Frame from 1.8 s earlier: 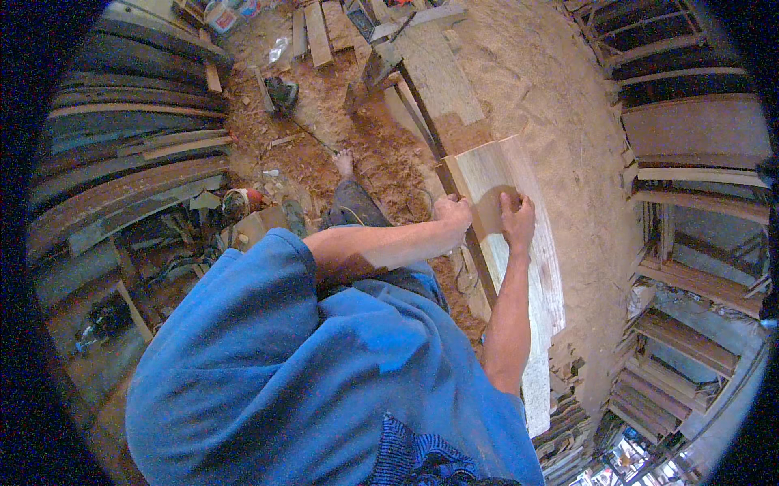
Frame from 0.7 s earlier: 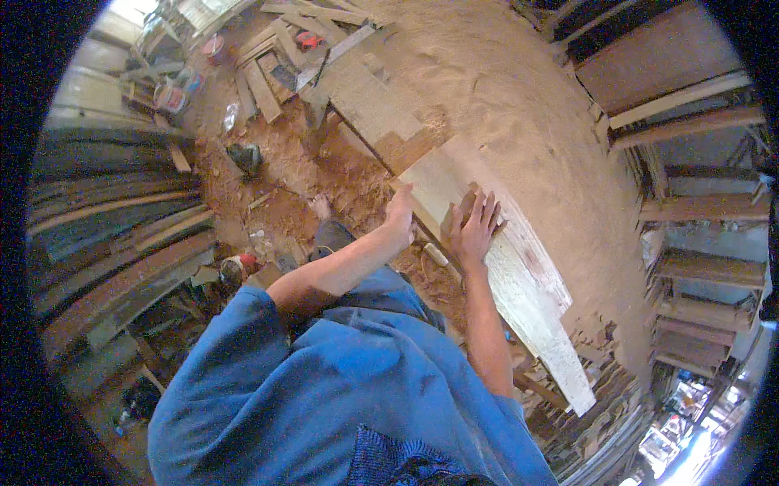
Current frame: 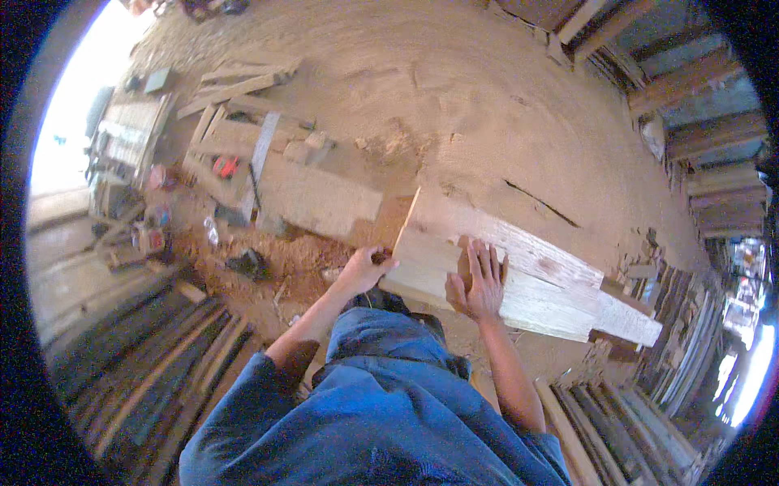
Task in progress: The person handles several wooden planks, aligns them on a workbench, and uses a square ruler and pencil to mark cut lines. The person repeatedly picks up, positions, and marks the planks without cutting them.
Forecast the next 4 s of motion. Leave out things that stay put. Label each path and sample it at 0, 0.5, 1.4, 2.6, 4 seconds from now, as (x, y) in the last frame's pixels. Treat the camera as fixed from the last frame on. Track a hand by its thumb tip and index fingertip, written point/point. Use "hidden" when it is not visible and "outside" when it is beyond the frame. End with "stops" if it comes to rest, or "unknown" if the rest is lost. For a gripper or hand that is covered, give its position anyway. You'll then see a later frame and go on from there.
thick wooden plank: hidden (461, 197) (461, 223) (296, 169) (301, 195)
left hand: (394, 258)/(388, 253) (411, 189)/(403, 187) (450, 247)/(447, 243) (269, 222)/(263, 191) (277, 288)/(262, 257)
right hand: (454, 276)/(472, 245) (450, 293)/(471, 270) (436, 309)/(459, 283) (463, 272)/(480, 242) (293, 287)/(282, 286)

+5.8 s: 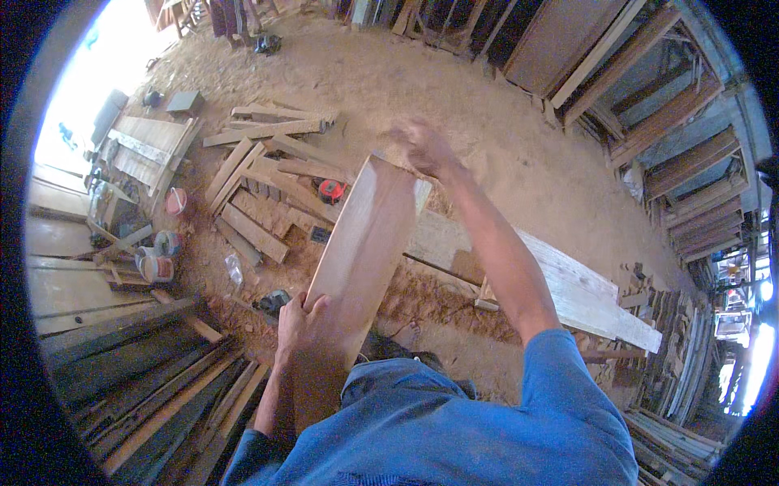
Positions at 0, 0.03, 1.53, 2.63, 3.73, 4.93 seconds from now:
thick wooden plank: (353, 277) (353, 277) (348, 288) (379, 268) (485, 244) (564, 302)
left hand: (325, 299)/(312, 297) (326, 300)/(313, 298) (313, 314)/(299, 317) (354, 282)/(371, 296) (398, 245)/(403, 197) (412, 263)/(404, 235)
right hand: (397, 136)/(405, 125) (387, 138)/(392, 132) (366, 297)/(355, 262) (467, 186)/(492, 177) (491, 261)/(480, 248) (561, 304)/(553, 303)

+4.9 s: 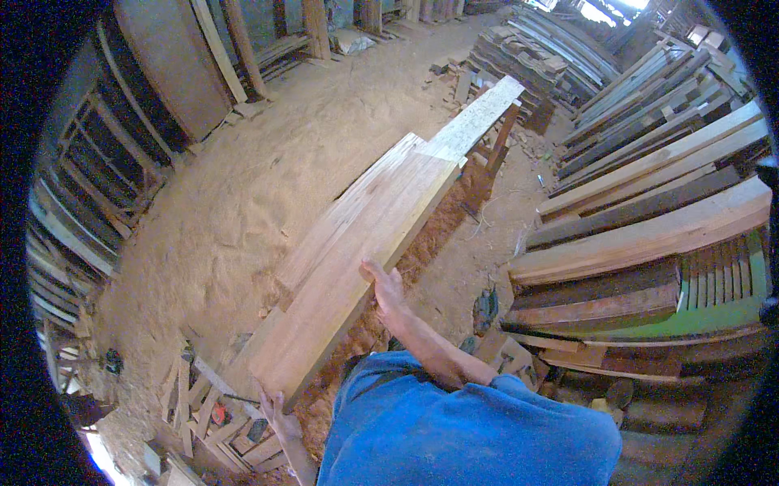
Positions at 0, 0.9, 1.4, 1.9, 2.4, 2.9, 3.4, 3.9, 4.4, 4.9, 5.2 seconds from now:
thick wooden plank: (359, 261) (386, 228) (390, 232) (387, 236) (372, 241) (371, 220) (369, 214) (375, 218) stops
steel try square with black handle: (219, 383) (219, 383) (219, 383) (219, 383) (219, 383) (219, 383) (219, 383) (219, 383) (219, 383) (219, 383) (238, 399)
black pencil: (241, 400) (241, 400) (241, 400) (241, 400) (241, 400) (241, 400) (241, 400) (239, 395) (269, 388) (340, 349) (373, 363)
left hand: (278, 394)/(260, 381) (308, 353)/(281, 340) (307, 356)/(289, 349) (316, 347)/(296, 347) (311, 314)/(300, 321) (306, 288)/(298, 306) (286, 311)/(286, 320) (258, 389)/(256, 397) (299, 391)/(288, 378) (275, 425)/(255, 418) (263, 420)/(246, 419)
right hand: (366, 258)/(368, 259) (396, 222)/(394, 223) (396, 230)/(395, 230) (397, 220)/(400, 221) (394, 191)/(396, 202) (382, 170)/(386, 187) (407, 169)/(413, 173) (348, 315)/(346, 308) (286, 378)/(293, 368) (349, 353)/(357, 345) (366, 364)/(374, 353)

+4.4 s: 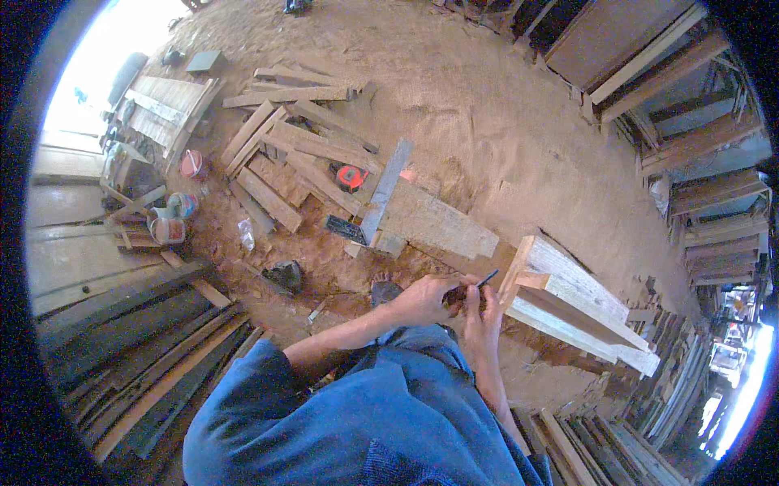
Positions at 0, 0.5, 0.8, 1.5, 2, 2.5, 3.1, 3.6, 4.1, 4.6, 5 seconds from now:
thick wooden plank: (584, 315) (584, 315) (584, 315) (584, 315) (593, 311) (597, 319) stops
steel try square with black handle: (385, 194) (385, 194) (372, 195) (570, 227) (644, 307) (646, 328) (657, 354) (651, 352) (655, 340) stops
black pencil: (477, 287) (508, 333) (503, 366) (639, 369) (639, 360) (641, 360) (665, 396) (642, 372) (629, 380) (622, 387) (624, 386)
left hand: (458, 304)/(466, 287) (347, 241)/(346, 214) (343, 221)/(335, 198) (512, 270)/(492, 248) (599, 345)/(594, 334) (616, 345)/(611, 339) (655, 347)/(650, 340) (640, 335)/(643, 316) (624, 352)/(634, 332) (625, 350)/(637, 339) (624, 350)/(638, 338)
right hand: (473, 290)/(472, 287) (488, 332)/(492, 334) (484, 351)/(488, 351) (631, 349)/(628, 346) (630, 338)/(626, 336) (630, 340)/(626, 338) (652, 380)/(651, 377) (627, 365)/(623, 361) (618, 375)/(614, 376) (615, 381)/(609, 386) (616, 380)/(611, 386)

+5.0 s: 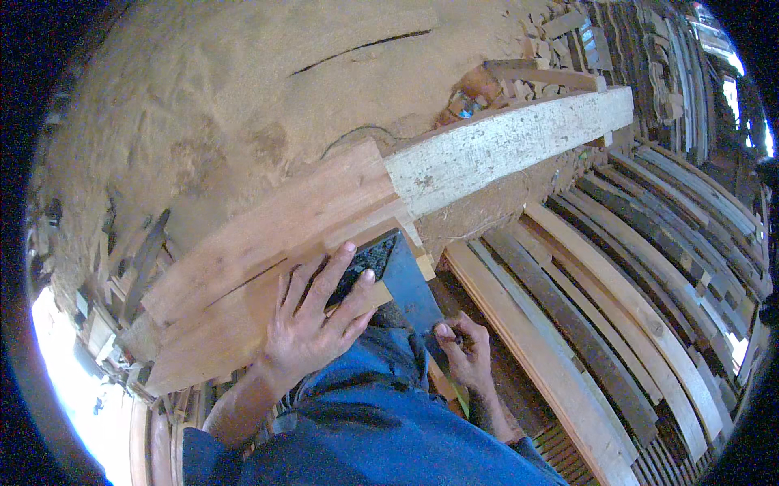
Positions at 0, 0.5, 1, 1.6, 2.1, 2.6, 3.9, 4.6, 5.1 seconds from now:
steel try square with black handle: (411, 292) (413, 290) (416, 296) (418, 301) (415, 296) (334, 345) (312, 314) (311, 293) (308, 302)
black pencil: (460, 339) (483, 322) (467, 282) (483, 299) (452, 316) (490, 293) (451, 266) (484, 262) (437, 256)
left hand: (364, 310)/(372, 274) (362, 308)/(370, 267) (364, 298)/(365, 257) (357, 289)/(362, 253) (370, 305)/(362, 259) (265, 368)/(223, 347) (251, 353)/(221, 348) stops
right hand: (434, 328)/(440, 332) (471, 311)/(461, 315) (456, 275)/(453, 268) (471, 292)/(468, 292) (425, 322)/(421, 323) (453, 313)/(457, 310) (415, 259)/(407, 259) (463, 242)/(444, 254) (375, 269)/(398, 268)

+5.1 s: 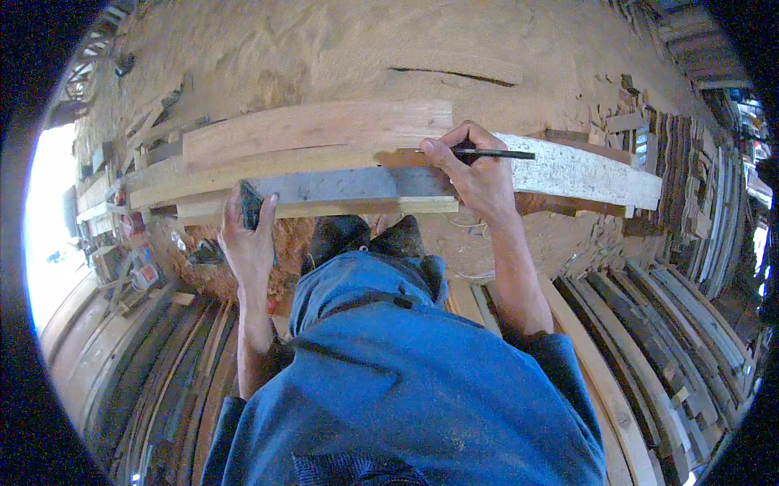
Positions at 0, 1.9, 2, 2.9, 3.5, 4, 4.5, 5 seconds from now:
steel try square with black handle: (343, 185) (342, 185) (342, 185) (341, 186) (341, 184) (367, 211) (407, 193) (408, 208)
black pencil: (480, 153) (482, 148) (485, 148) (484, 147) (505, 154) (429, 242) (435, 215) (450, 196)
left hand: (270, 199)/(242, 186) (273, 198)/(245, 187) (273, 198)/(246, 187) (273, 199)/(244, 187) (272, 197)/(241, 182) (333, 197)/(315, 149) (374, 180)/(385, 112) (372, 177)/(391, 137)
right hand: (434, 138)/(445, 158) (441, 139)/(460, 155) (442, 139)/(461, 154) (441, 142)/(464, 156) (469, 130)/(479, 153) (407, 242)/(409, 241) (415, 206)/(407, 222) (422, 185)/(417, 188)

